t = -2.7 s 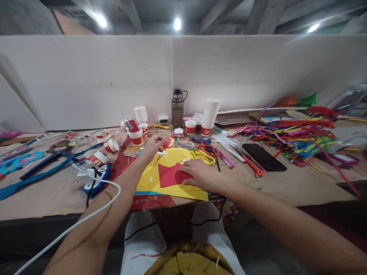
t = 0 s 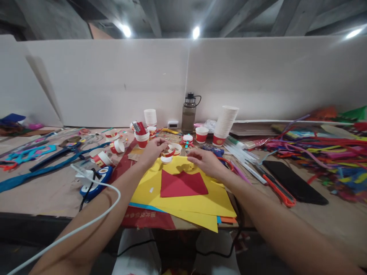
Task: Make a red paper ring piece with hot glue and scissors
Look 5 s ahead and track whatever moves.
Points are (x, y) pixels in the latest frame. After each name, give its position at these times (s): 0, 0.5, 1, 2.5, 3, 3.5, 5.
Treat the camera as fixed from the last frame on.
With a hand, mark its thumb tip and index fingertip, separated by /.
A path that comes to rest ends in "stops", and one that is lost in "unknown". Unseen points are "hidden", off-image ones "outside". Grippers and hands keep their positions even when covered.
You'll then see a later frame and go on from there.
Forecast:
red paper sheet: (182, 184) (182, 184) (182, 184) (182, 184) (182, 184) (190, 186) (183, 186)
red paper cup ring: (168, 150) (183, 163) (180, 176) (183, 180) stops
left hand: (171, 143)/(169, 144) (186, 155)/(184, 156) (183, 164)/(178, 168) (173, 172)/(172, 171) (171, 181)/(170, 172) (170, 180)/(169, 172) (167, 164)/(161, 166)
right hand: (187, 158)/(187, 160) (186, 163)/(187, 157) (184, 172)/(184, 170) (189, 167)/(188, 166) (192, 171)/(190, 166) (194, 190)/(192, 173) (184, 178)/(181, 166)

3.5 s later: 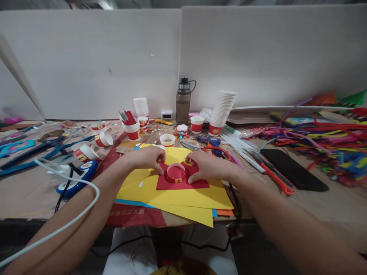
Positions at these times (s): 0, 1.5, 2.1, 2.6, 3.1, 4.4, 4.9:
red paper sheet: (182, 178) (174, 178) (177, 178) stops
red paper cup ring: (176, 173) (176, 173) (170, 164) (171, 162) stops
cut-down paper cup base: (167, 141) (167, 141) (167, 141) (168, 140) (128, 137) (88, 148) (88, 148)
left hand: (163, 172)/(161, 163) (158, 156)/(152, 158) (157, 159)/(158, 158) (164, 154)/(159, 157) (164, 151)/(163, 153) (161, 160)/(159, 161) (163, 151)/(162, 153)
right hand: (188, 182)/(186, 164) (176, 169)/(174, 157) (166, 173)/(164, 159) (174, 143)/(173, 137) (131, 134)/(136, 140) (169, 169)/(166, 152) (177, 148)/(176, 145)

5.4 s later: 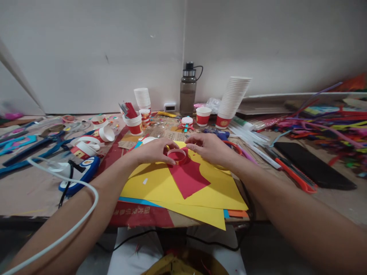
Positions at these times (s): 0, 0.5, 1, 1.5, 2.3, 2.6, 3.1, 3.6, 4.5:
red paper cup ring: (177, 156) (178, 148) (178, 155) (182, 144) (180, 158) stops
left hand: (177, 164)/(179, 151) (176, 137)/(179, 144) (178, 148)/(174, 152) (177, 150)/(174, 144) (168, 165)/(172, 152) (168, 164)/(170, 155) (166, 164)/(169, 154) (165, 161)/(168, 154) (164, 157)/(164, 155)
right hand: (188, 145)/(185, 146) (185, 142)/(182, 143) (183, 149)/(183, 151) (189, 134)/(186, 145) (183, 167)/(177, 148) (180, 166)/(176, 153) (181, 154)/(180, 141) (183, 156)/(180, 146) (189, 164)/(184, 149)

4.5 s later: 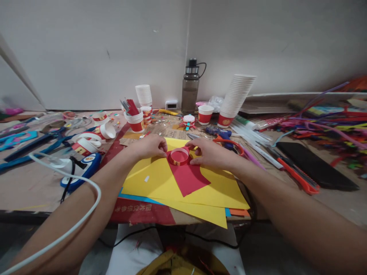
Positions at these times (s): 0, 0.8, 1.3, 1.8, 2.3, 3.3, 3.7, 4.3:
red paper sheet: (188, 173) (187, 173) (185, 170) (185, 171) (185, 167) stops
red paper cup ring: (180, 157) (180, 157) (179, 153) (180, 153) (180, 149) (180, 146) (179, 149) (179, 150)
left hand: (165, 155)/(165, 153) (166, 152)/(165, 156) (169, 147)/(170, 145) (177, 148)/(174, 150) (176, 140)/(171, 142) (179, 141)/(174, 138) (177, 144)/(175, 141) (180, 154)/(180, 140)
right hand: (190, 162)/(186, 148) (190, 163)/(186, 146) (189, 160)/(187, 142) (188, 161)/(186, 144) (181, 161)/(181, 139) (182, 155)/(185, 133) (182, 157)/(181, 144) (182, 160)/(183, 146)

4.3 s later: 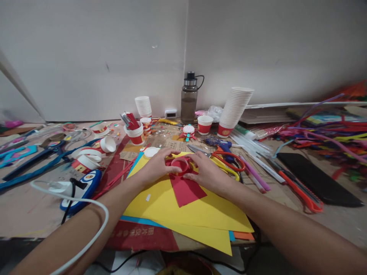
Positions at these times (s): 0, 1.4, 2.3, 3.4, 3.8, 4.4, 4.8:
right hand: (184, 176)/(184, 160) (190, 161)/(189, 153) (220, 133)/(216, 133) (230, 142)/(227, 143) (245, 138)/(242, 147) (221, 167)/(222, 159) (219, 169)/(221, 159)

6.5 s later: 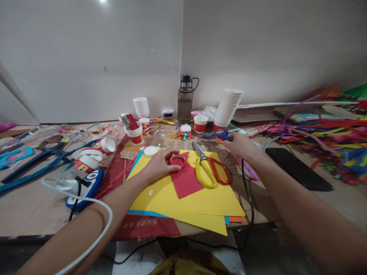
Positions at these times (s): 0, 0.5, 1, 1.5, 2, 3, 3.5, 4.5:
blue hot glue gun: (221, 135) (227, 124) (222, 127) (218, 135) (201, 148) (224, 135) (216, 140) (216, 142)
right hand: (223, 142)/(224, 143) (224, 135)/(227, 132) (216, 137)/(218, 132) (212, 142)/(211, 140) (203, 158)/(199, 150) (219, 142)/(222, 145) (218, 146)/(221, 148) (204, 168)/(207, 161)

